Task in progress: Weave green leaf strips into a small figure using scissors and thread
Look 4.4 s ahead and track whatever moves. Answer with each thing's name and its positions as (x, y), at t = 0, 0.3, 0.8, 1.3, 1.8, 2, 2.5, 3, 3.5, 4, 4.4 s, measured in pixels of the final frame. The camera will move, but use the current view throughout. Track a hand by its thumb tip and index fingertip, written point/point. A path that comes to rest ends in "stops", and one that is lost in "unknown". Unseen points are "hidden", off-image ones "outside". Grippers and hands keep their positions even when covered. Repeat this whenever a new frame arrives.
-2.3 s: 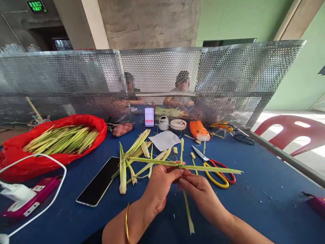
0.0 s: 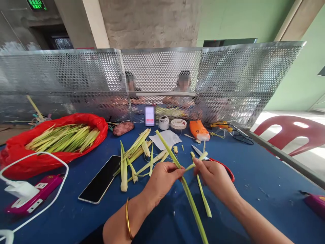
woven green leaf figure: (181, 172) (187, 180) (189, 177) (177, 164) (180, 165) (184, 170) (179, 166) (176, 163) (179, 164) (176, 168) (190, 190)
left hand: (187, 169)/(188, 175) (193, 186)/(190, 198) (196, 181)/(194, 192) (182, 161)/(181, 163) (177, 154)/(183, 162) (186, 166)/(186, 169) (181, 162)/(180, 166) (178, 161)/(179, 166) (179, 160)/(182, 161) (180, 163)/(179, 164) (205, 197)/(202, 207)
right hand: (191, 160)/(195, 176) (181, 174)/(186, 182) (189, 165)/(190, 173) (180, 175)/(184, 186) (190, 159)/(186, 167) (190, 160)/(188, 164) (196, 156)/(192, 160) (186, 167)/(184, 171) (193, 156)/(192, 156) (183, 178)/(192, 191) (183, 177)/(187, 182)

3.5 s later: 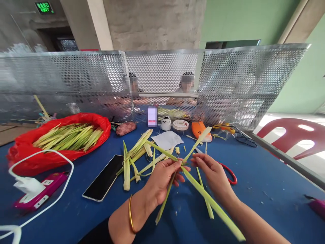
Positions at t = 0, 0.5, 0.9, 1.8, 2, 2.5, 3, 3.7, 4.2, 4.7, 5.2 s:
woven green leaf figure: (182, 165) (178, 168) (193, 190) (177, 172) (179, 173) (178, 168) (180, 172) (177, 172) (182, 169) (183, 171) (184, 171)
left hand: (182, 160)/(184, 162) (182, 163)/(182, 164) (208, 198)/(204, 208) (184, 165)/(182, 170) (187, 168)/(184, 171) (180, 162)/(182, 165) (183, 165)/(186, 170) unknown
right hand: (195, 157)/(194, 156) (186, 178)/(194, 191) (185, 177)/(189, 182) (176, 197)/(172, 198) (176, 198)/(175, 203) (187, 167)/(188, 169) (187, 166)/(194, 156) (184, 178)/(179, 179) (187, 169)/(188, 177) (188, 166)/(191, 176) (186, 167)/(191, 177)

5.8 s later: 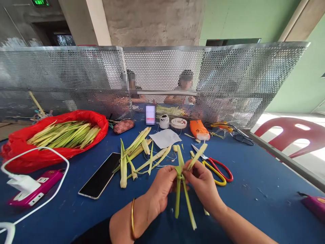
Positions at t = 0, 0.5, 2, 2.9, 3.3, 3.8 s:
woven green leaf figure: (180, 173) (179, 172) (179, 164) (178, 162) (180, 166) (183, 169)
left hand: (188, 166)/(185, 172) (187, 169)/(185, 174) (186, 167)/(179, 166) (184, 164)/(178, 162) (188, 170)/(181, 167) (192, 175)/(187, 171)
right hand: (181, 169)/(186, 170) (180, 168)/(181, 169) (190, 161)/(186, 163) (189, 161)/(189, 165) (187, 164)/(186, 169) (187, 164)/(186, 163)

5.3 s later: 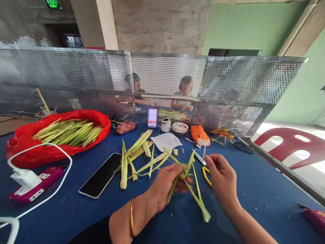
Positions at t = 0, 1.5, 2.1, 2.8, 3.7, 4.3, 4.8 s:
woven green leaf figure: (184, 174) (192, 176) (189, 177) (181, 167) (177, 163) (184, 180) (194, 197)
left hand: (185, 168)/(190, 172) (192, 173)/(191, 175) (185, 167)/(186, 181) (181, 161)/(178, 168) (178, 158)/(177, 170) (193, 185)/(192, 192) (200, 189)/(195, 205)
right hand: (201, 157)/(202, 163) (192, 161)/(190, 169) (193, 161)/(188, 169) (182, 172)/(184, 182) (187, 169)/(190, 178) (192, 162)/(195, 162) (183, 176)/(187, 179)

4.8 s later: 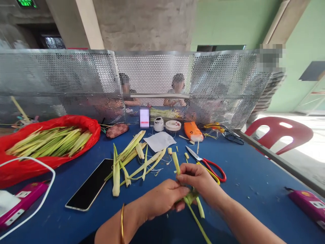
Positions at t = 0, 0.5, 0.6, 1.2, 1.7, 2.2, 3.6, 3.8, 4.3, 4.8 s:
woven green leaf figure: (188, 197) (191, 197) (186, 190) (183, 190) (172, 165) (172, 165) (169, 168) (171, 168) (178, 181) (179, 184)
left hand: (193, 188)/(190, 205) (194, 192)/(192, 209) (189, 182)/(192, 197) (187, 179)/(190, 191) (179, 168)/(179, 164) (178, 167)/(177, 163) (177, 167)/(171, 168) (176, 166)/(173, 167) (186, 179)/(184, 186) (185, 176)/(189, 190)
right hand: (176, 177)/(180, 180) (181, 168)/(181, 172) (188, 159)/(187, 163) (181, 164)/(183, 171) (172, 177)/(174, 188) (173, 181)/(177, 196) (180, 176)/(183, 188) (178, 172)/(181, 184) (178, 168)/(181, 177) (188, 159)/(188, 153)

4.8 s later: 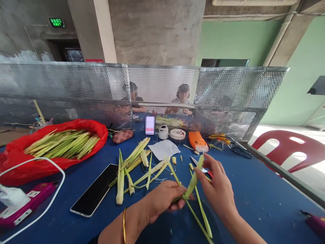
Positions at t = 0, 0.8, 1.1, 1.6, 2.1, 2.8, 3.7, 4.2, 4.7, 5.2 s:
woven green leaf figure: (185, 196) (191, 202) (192, 202) (178, 181) (182, 189) (176, 171) (176, 174) (177, 178) (177, 180) (180, 181)
left hand: (192, 188)/(195, 203) (200, 206)/(194, 221) (202, 205)/(199, 217) (182, 176)/(183, 184) (186, 179)/(188, 193) (182, 176)/(182, 171) (181, 178)/(181, 174) (183, 176)/(179, 178) (182, 176)/(179, 178) (183, 176)/(183, 182)
right hand: (194, 169)/(194, 164) (184, 184)/(185, 195) (186, 179)/(183, 184) (182, 185)/(186, 199) (186, 174)/(186, 186) (189, 177)/(190, 185) (185, 182)/(184, 180) (182, 187)/(187, 202) (183, 187)/(188, 201) (184, 178)/(188, 192)

